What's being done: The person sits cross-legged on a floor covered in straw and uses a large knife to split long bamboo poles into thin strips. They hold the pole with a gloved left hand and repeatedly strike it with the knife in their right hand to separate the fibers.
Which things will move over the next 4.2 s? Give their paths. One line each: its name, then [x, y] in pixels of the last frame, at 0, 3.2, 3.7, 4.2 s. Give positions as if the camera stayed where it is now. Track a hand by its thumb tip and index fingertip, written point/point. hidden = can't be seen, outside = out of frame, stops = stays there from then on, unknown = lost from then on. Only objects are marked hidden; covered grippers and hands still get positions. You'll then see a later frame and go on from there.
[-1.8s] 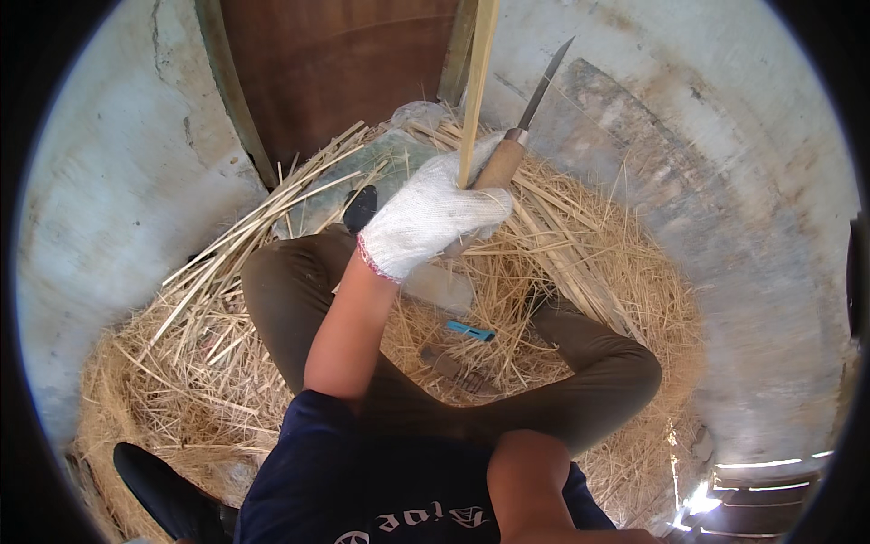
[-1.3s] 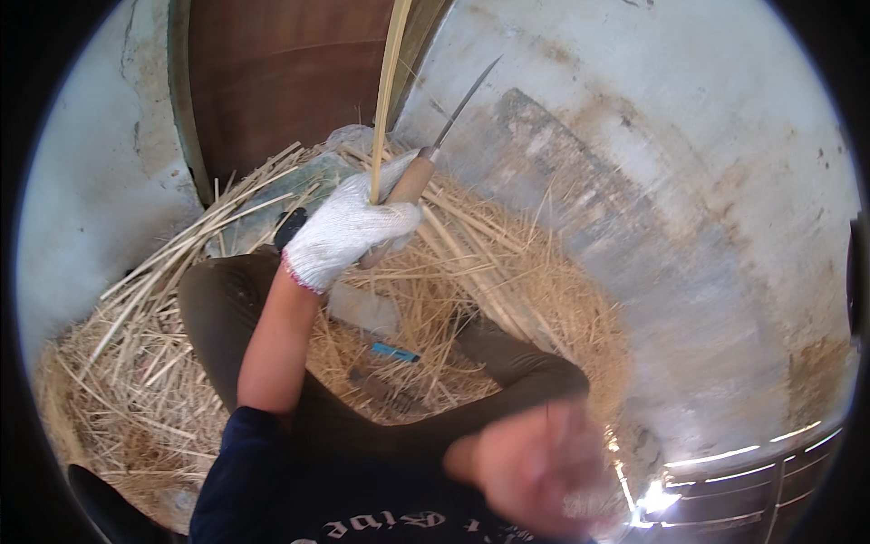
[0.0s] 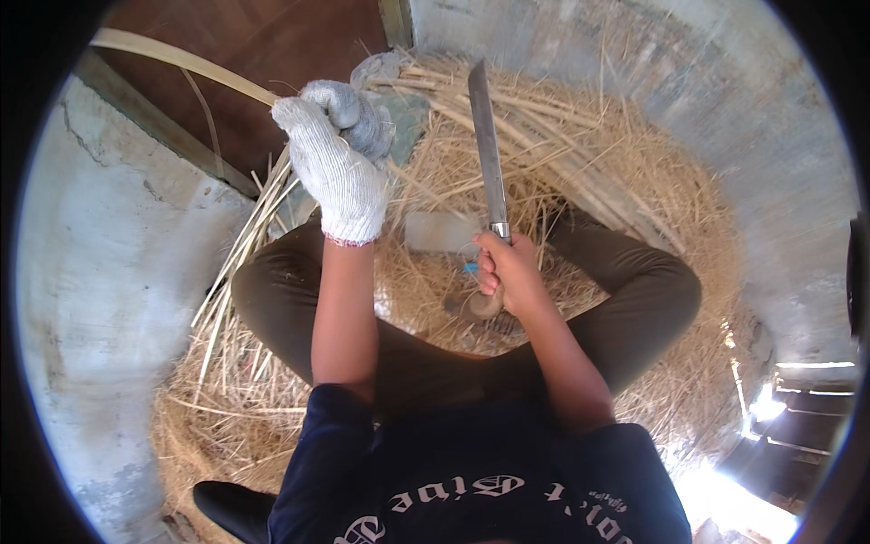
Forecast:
large knife with wooden handle: [493, 190] [519, 163] [345, 295] [343, 259]
long thin bamboo strip: [204, 68] [290, 256] [236, 213] [239, 204]
left hand: [262, 108]/[345, 119] [113, 474]/[152, 425] [99, 469]/[136, 422] [80, 410]/[121, 373]
right hand: [480, 237]/[487, 251] [492, 230]/[496, 241] [446, 289]/[457, 281] [432, 294]/[447, 278]

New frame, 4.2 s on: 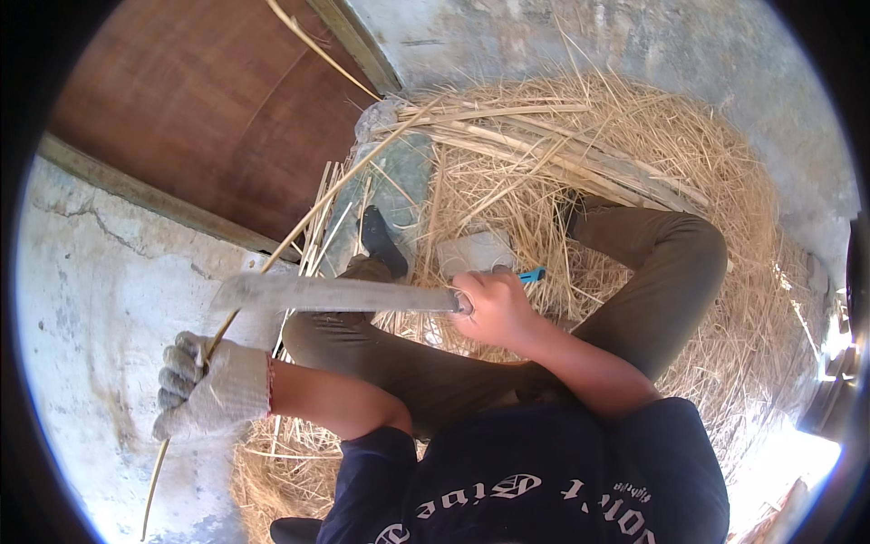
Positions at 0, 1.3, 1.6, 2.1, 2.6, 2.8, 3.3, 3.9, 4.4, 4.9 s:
large knife with wooden handle: [367, 295] [393, 222] [497, 173] [472, 194] [472, 193] [413, 225] [486, 182] [456, 200] [454, 200] [493, 193]
long thin bamboo strip: [265, 267] hidden hidden hidden hidden hidden hidden [248, 297] [269, 285] [361, 166]
right hand: [454, 310]/[461, 293] [470, 264]/[481, 259] [515, 231]/[521, 236] [506, 251]/[515, 256] [500, 253]/[507, 257] [478, 271]/[488, 271] [504, 241]/[513, 254] [484, 263]/[495, 267] [457, 278]/[463, 261] [475, 238]/[478, 256]

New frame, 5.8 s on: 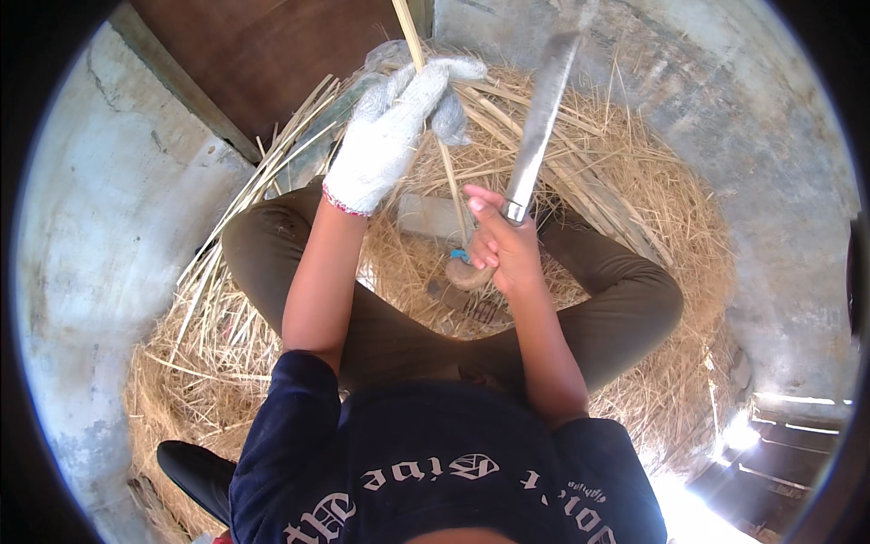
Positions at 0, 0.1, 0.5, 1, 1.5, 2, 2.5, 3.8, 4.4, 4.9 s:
large knife with wooden handle: [529, 158] [507, 155] [463, 152] [510, 151] [514, 165] [517, 141] [381, 192] [470, 188] [458, 219] [538, 171]
long thin bamboo strip: [423, 75] [413, 78] [374, 110] [439, 105] [462, 89] [430, 90] [457, 64] [478, 107] [474, 159] [514, 120]
left hand: [438, 66]/[478, 74] [418, 59]/[469, 64] [340, 45]/[401, 33] [441, 246]/[447, 243] [448, 271]/[458, 274] [401, 240]/[416, 246] [390, 239]/[399, 257] [415, 290]/[412, 314] [382, 340]/[381, 366] [348, 341]/[356, 362]
right hand: [475, 201]/[469, 194] [456, 210]/[450, 206] [425, 234]/[421, 232] [457, 216]/[450, 214] [462, 214]/[453, 212] [481, 204]/[490, 222] [453, 235]/[459, 228] [551, 205]/[549, 199] [527, 205]/[530, 197] [547, 194]/[555, 199]

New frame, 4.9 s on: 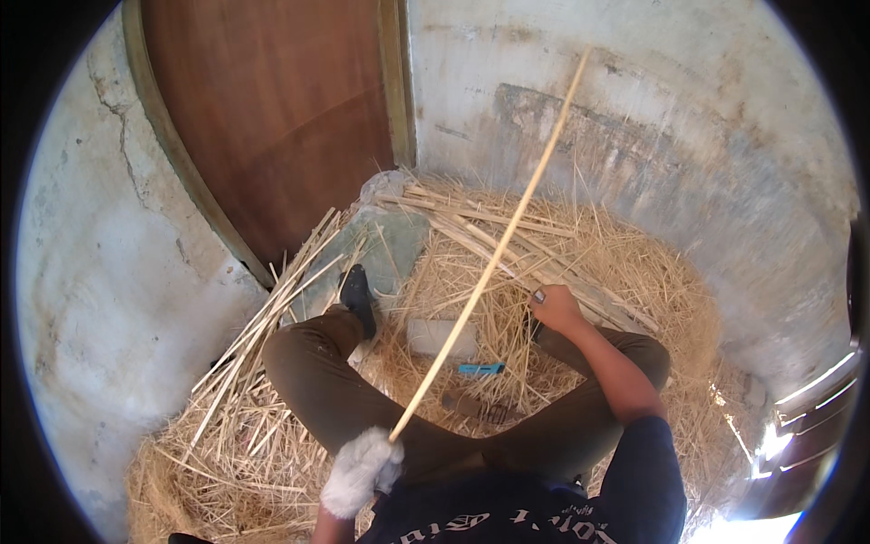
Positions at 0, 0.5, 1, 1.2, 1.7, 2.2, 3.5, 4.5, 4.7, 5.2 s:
large knife with wooden handle: [523, 283] [487, 296] [446, 316] [487, 257] [487, 289] [424, 332] [469, 303] [531, 229] [570, 232] [599, 228]
long thin bamboo strip: [500, 250] [454, 235] [447, 275] [446, 277] [428, 281] [401, 303] [440, 306] [494, 303] [494, 303] [505, 284]
left hand: [388, 441]/[394, 458] [424, 367]/[421, 371] [409, 379]/[398, 387] [395, 396]/[387, 403] [369, 420]/[363, 421] [352, 452]/[348, 451] [359, 458]/[355, 458] [374, 405]/[365, 399] [456, 327]/[441, 320] [469, 335]/[464, 345]
right hand: [534, 301]/[541, 304] [519, 309]/[522, 307] [512, 321]/[514, 313] [530, 295]/[532, 287] [517, 311]/[516, 304] [489, 342]/[491, 331] [515, 309]/[521, 304] [550, 266]/[557, 273] [564, 254]/[571, 268] [576, 253]/[584, 277]

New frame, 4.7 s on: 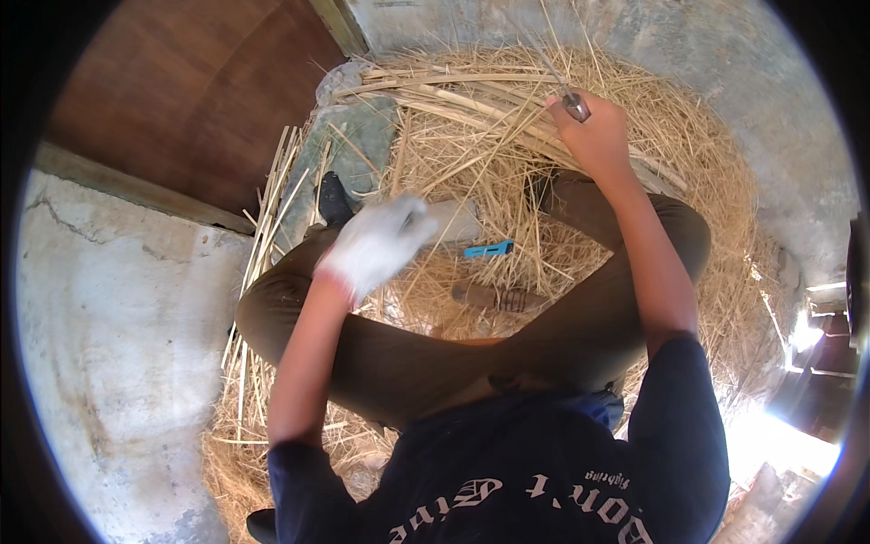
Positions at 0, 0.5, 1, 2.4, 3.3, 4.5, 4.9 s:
large knife with wooden handle: [555, 75] [593, 67] [507, 82] [444, 113] [445, 170] [597, 69] [702, 84]
long thin bamboo strip: [478, 177] [499, 149] [460, 86] [376, 173] [407, 153] [452, 223] [355, 200]
left hand: [431, 222]/[416, 217] [469, 215]/[468, 226] [454, 104]/[441, 114] [362, 291]/[361, 307] [375, 309]/[373, 323] [367, 413]/[368, 421] [297, 428]/[308, 441]
right hand: [552, 103]/[566, 120] [569, 101]/[587, 130] [566, 120]/[573, 112] [517, 152]/[521, 146] [523, 137]/[527, 125] [600, 110]/[606, 106] [669, 106]/[666, 121]

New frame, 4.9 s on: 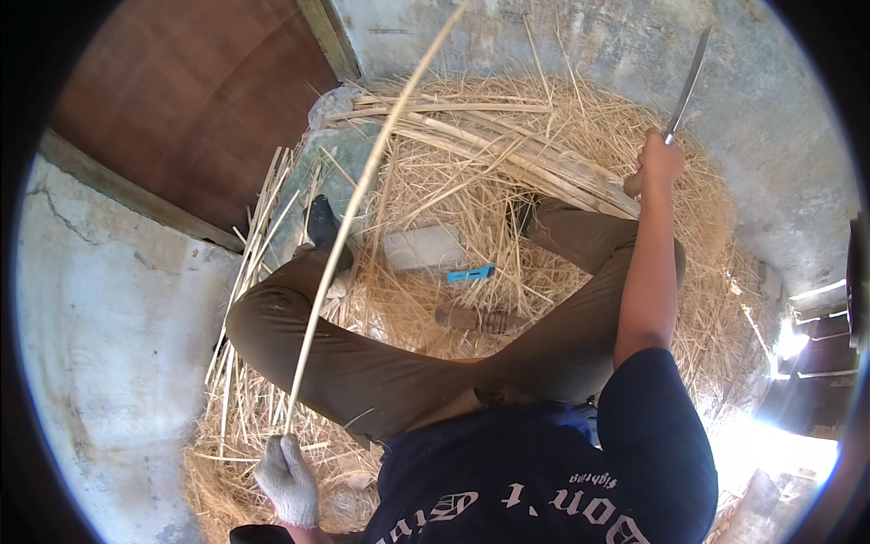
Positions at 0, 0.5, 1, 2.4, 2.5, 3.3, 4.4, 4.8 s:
large knife with wooden handle: [680, 109] [593, 73] [516, 99] [450, 240] [481, 173] [534, 152] [518, 146] [493, 149]
long thin bamboo strip: [348, 218] [432, 164] [491, 205] [458, 208] [462, 203] [495, 198] [494, 220] [472, 215]
left hand: [284, 436]/[294, 451] [394, 363]/[409, 370] [467, 274]/[473, 268] [453, 249]/[463, 256] [459, 254]/[468, 262] [482, 261]/[486, 266] [483, 271]/[479, 281] [465, 264]/[464, 276]
right hand: [647, 132]/[645, 146] [546, 105]/[530, 114] [484, 158]/[497, 187] [526, 211]/[530, 203] [540, 188]/[548, 182] [600, 158]/[602, 152] [601, 168]/[604, 168] [567, 173]/[577, 176]

